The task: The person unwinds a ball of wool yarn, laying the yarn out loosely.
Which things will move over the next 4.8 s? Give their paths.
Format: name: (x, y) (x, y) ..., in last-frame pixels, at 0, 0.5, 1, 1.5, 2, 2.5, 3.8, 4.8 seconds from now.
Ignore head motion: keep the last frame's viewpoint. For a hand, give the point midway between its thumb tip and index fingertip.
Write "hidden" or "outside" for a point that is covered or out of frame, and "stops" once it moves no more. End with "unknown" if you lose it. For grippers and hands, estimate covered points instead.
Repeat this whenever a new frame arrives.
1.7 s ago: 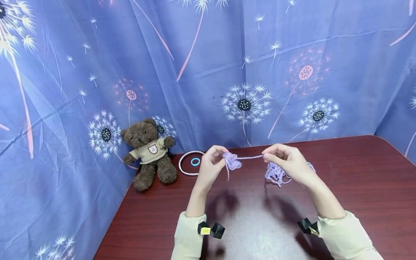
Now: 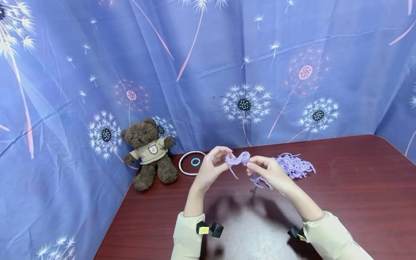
small ball of purple yarn: (239, 159) (243, 172) (233, 169) (227, 160) (238, 167) (246, 164) (230, 165) (241, 179)
left hand: (233, 159) (251, 171) (236, 161) (224, 156) (235, 159) (236, 160) (229, 158) (246, 168)
right hand: (249, 166) (251, 165) (259, 157) (271, 150) (245, 172) (251, 166) (273, 150) (255, 160)

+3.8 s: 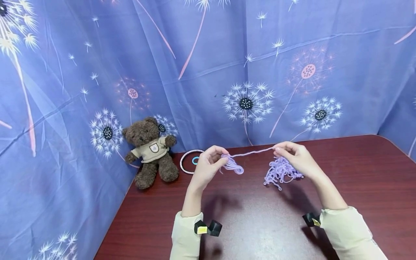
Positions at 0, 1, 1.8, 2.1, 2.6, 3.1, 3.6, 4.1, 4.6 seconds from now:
small ball of purple yarn: (231, 165) (242, 179) (237, 167) (227, 164) (221, 164) (215, 159) (208, 160) (222, 165) (233, 168)
left hand: (230, 157) (248, 167) (234, 163) (225, 158) (221, 157) (211, 153) (207, 153) (221, 156) (233, 161)
right hand: (275, 150) (257, 159) (279, 144) (296, 137) (312, 132) (326, 130) (336, 132) (316, 138) (247, 165)

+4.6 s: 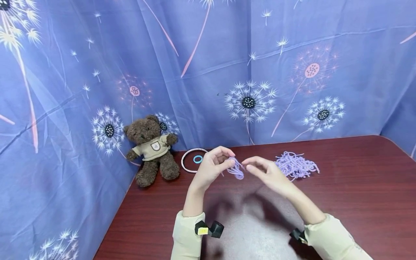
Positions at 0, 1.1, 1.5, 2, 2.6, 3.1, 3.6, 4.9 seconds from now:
small ball of purple yarn: (235, 168) (229, 157) (221, 165) (220, 161) (230, 165) (234, 165) (236, 160) hidden
left hand: (236, 160) (226, 156) (223, 155) (219, 154) (230, 157) (233, 157) (229, 156) unknown
right hand: (249, 164) (292, 141) (307, 138) (319, 137) (280, 147) (247, 170) (264, 156) unknown

